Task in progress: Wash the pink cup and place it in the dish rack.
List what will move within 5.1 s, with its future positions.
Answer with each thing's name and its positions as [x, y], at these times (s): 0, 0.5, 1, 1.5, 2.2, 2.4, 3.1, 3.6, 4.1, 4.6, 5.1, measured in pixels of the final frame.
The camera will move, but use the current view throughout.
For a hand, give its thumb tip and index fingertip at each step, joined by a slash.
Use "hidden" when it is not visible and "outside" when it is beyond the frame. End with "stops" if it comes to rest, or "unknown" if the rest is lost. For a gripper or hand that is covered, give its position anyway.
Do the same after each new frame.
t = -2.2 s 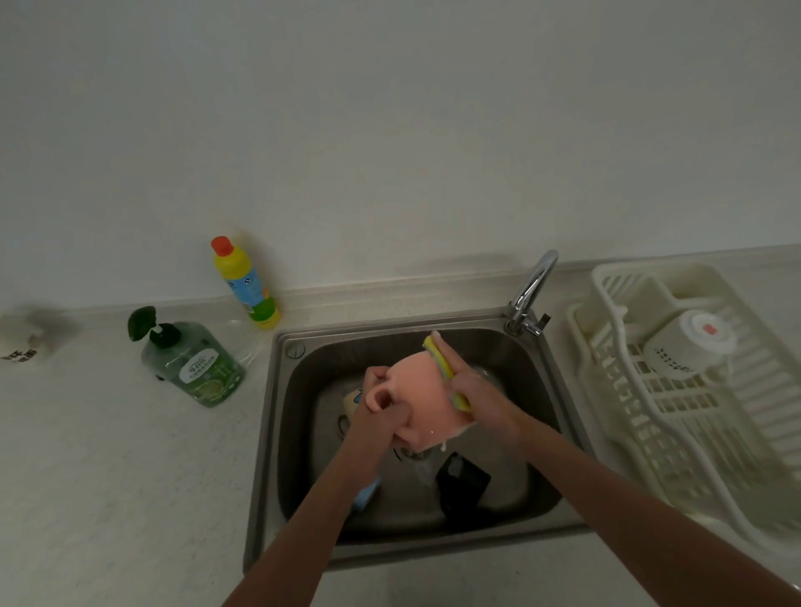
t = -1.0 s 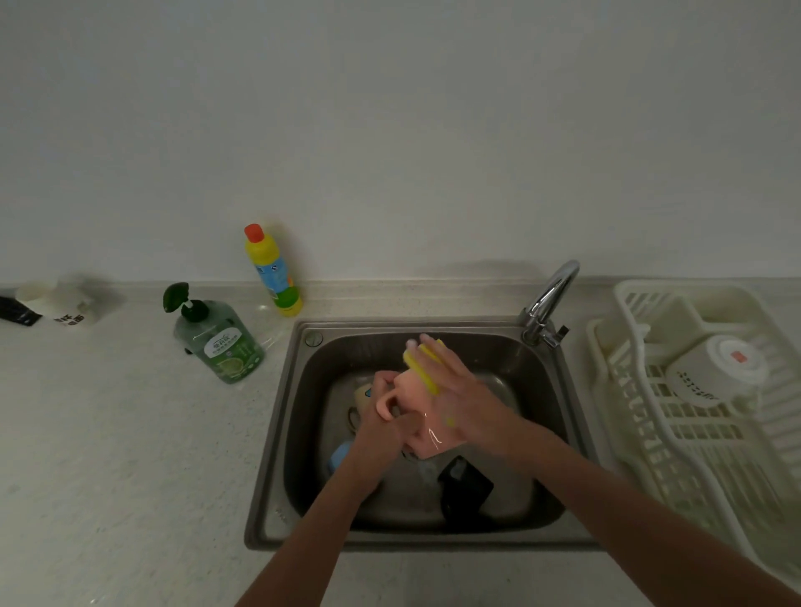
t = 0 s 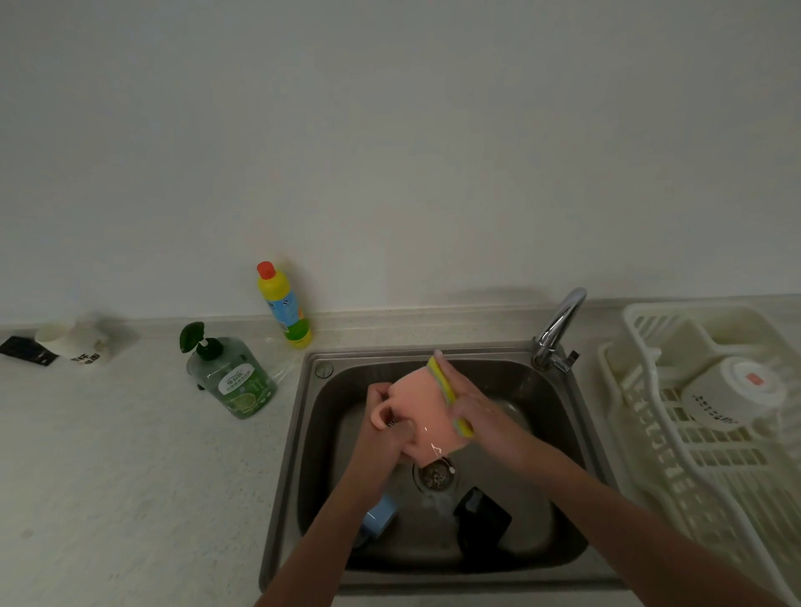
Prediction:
pink cup: [424, 415] [409, 411] [408, 423] [418, 441] [409, 417] [423, 435] [419, 407] [416, 414] [419, 404] [442, 413] [463, 402]
yellow sponge: [448, 394] [444, 409] [431, 415] [430, 408] [443, 421] [430, 396] [454, 402] [452, 427] [451, 413] [476, 395] [501, 430]
left hand: [413, 432]/[405, 399] [400, 433]/[393, 401] [410, 443]/[401, 413] [426, 446]/[416, 417] [401, 435]/[395, 407] [417, 443]/[411, 413] [409, 429]/[402, 397] [415, 434]/[404, 406] [416, 421]/[404, 396] [417, 418]/[442, 412] [428, 422]/[423, 400]
right hand: [449, 416]/[423, 361] [442, 424]/[417, 370] [437, 445]/[408, 400] [430, 443]/[408, 409] [442, 437]/[426, 390] [435, 419]/[403, 377] [452, 413]/[435, 363] [451, 434]/[435, 385] [456, 427]/[428, 381] [448, 421]/[442, 359] [468, 382]/[450, 381]

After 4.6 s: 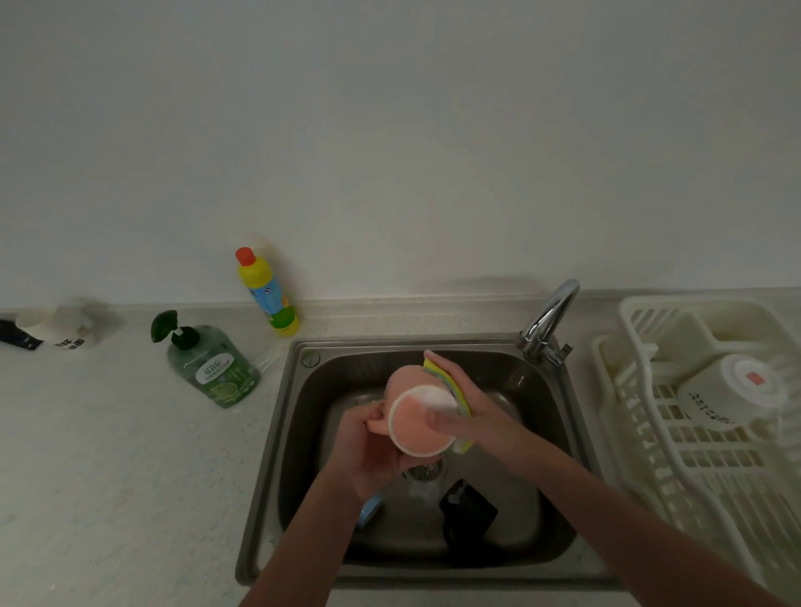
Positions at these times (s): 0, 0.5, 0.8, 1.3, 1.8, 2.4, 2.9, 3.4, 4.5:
pink cup: [418, 411] [441, 399] [439, 419] [424, 423] [406, 436] [404, 429] [393, 417] [403, 429] [404, 438]
yellow sponge: [453, 393] [479, 429] [482, 444] [461, 386] [418, 402] [396, 381] [416, 387] [395, 387] [398, 397]
left hand: [394, 414]/[421, 409] [402, 420]/[402, 396] [402, 425]/[420, 396] [390, 428]/[407, 404] [374, 421]/[393, 398] [371, 421]/[394, 397] [359, 416]/[379, 392] [369, 417]/[386, 398] [368, 425]/[389, 412]
right hand: [421, 421]/[420, 354] [446, 379]/[430, 376] [442, 397]/[428, 397] [439, 390]/[449, 368] [416, 427]/[406, 380] [403, 403]/[393, 371] [414, 403]/[406, 374] [404, 404]/[392, 375] [406, 411]/[392, 383]

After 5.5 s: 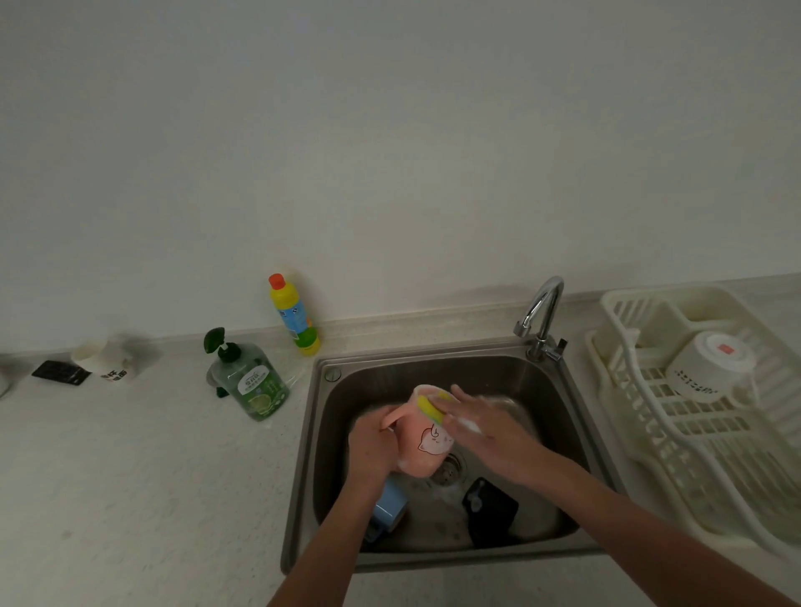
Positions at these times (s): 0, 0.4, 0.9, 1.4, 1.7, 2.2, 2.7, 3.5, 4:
pink cup: [423, 433] [424, 428] [440, 429] [439, 426] [440, 431] [433, 427] [423, 426] [418, 430] [425, 425]
yellow sponge: [434, 407] [434, 398] [438, 384] [453, 387] [438, 384] [448, 386] [448, 397] [442, 404] [440, 395]
left hand: [391, 423]/[406, 412] [392, 418]/[407, 406] [406, 419]/[423, 408] [401, 419]/[419, 405] [405, 422]/[423, 408] [398, 418]/[413, 407] [388, 414]/[403, 400] [386, 420]/[396, 406] [393, 414]/[408, 399]
right hand: [440, 415]/[430, 393] [443, 412]/[429, 387] [449, 393]/[435, 371] [459, 392]/[448, 373] [447, 395]/[435, 373] [452, 388]/[444, 373] [450, 406]/[440, 385] [448, 419]/[437, 396] [447, 410]/[436, 384]

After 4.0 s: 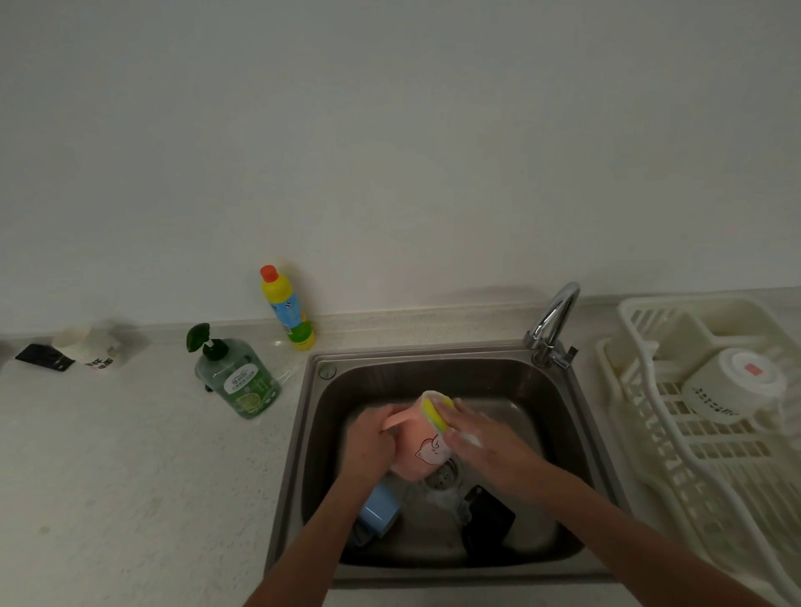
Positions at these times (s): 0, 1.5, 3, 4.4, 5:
pink cup: [422, 438] [407, 401] [404, 393] [534, 438] [513, 414]
yellow sponge: [439, 412] [430, 375] [429, 334] stops
left hand: [387, 424]/[404, 409] [377, 389]/[389, 384] [375, 385]/[387, 375] [496, 443]/[517, 433] [498, 427]/[497, 387]
right hand: [446, 429]/[435, 398] [432, 382]/[435, 381] [419, 350]/[423, 352] [534, 446]/[516, 383] [554, 370]/[550, 359]

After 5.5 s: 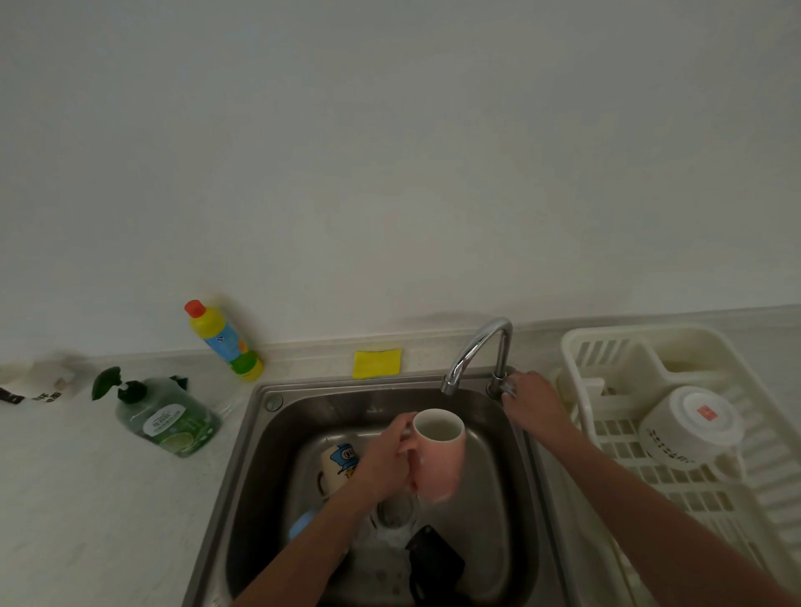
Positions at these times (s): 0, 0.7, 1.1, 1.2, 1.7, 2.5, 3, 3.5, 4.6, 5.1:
pink cup: [438, 454] [433, 452] [437, 451] [436, 448] [428, 440] [406, 437] [431, 443] [433, 445] [427, 445] [425, 450]
left hand: [418, 470]/[418, 419] [404, 444]/[418, 417] [420, 454]/[422, 425] [414, 449]/[415, 438] [415, 442]/[414, 462] [399, 451]/[398, 459] [415, 452]/[417, 465] [423, 450]/[416, 469] [423, 443]/[416, 461] [420, 450]/[422, 461]
right hand: [507, 393]/[505, 389] [467, 430]/[446, 421] [449, 480]/[451, 466] [448, 475]/[453, 464] [443, 467]/[448, 453] [436, 466]/[424, 445] [452, 462]/[450, 457] [454, 464]/[437, 442] [428, 470]/[422, 454] [440, 495]/[432, 471]

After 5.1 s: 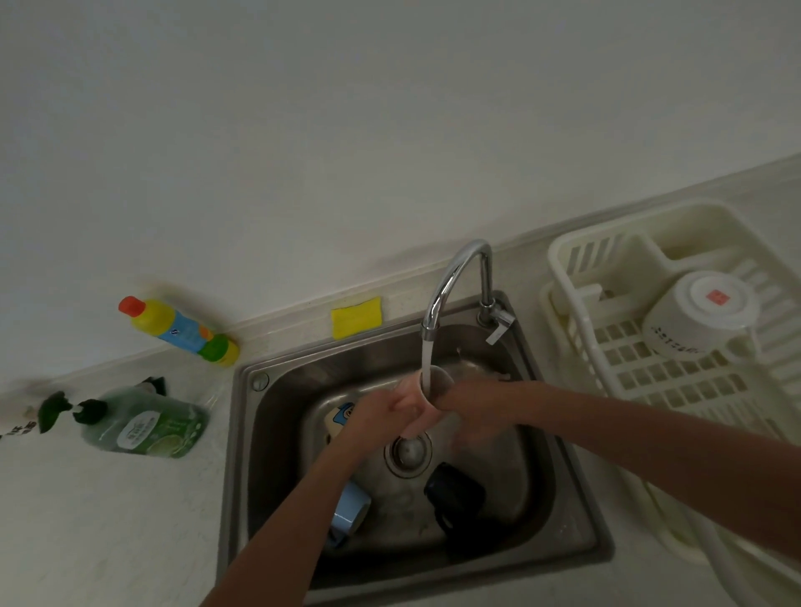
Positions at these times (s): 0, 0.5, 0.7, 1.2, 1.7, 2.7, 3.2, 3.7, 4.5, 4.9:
pink cup: [421, 402] [419, 398] [416, 397] [410, 397] [407, 403] [414, 404] [411, 413] stops
left hand: [415, 402]/[419, 413] [415, 399]/[409, 420] [409, 399]/[405, 419] [403, 399]/[398, 418] [400, 406]/[401, 423] [405, 404]/[404, 424] [404, 414]/[404, 431] [406, 411]/[405, 424] [406, 411]/[404, 429] [403, 412]/[397, 430]
right hand: [445, 442]/[434, 418] [442, 428]/[423, 400] [434, 428]/[417, 402] [428, 436]/[414, 412] [427, 437]/[421, 417] [422, 429]/[412, 409] [433, 452]/[411, 425] [429, 433]/[412, 411] [446, 431]/[422, 417] [440, 426]/[416, 402]

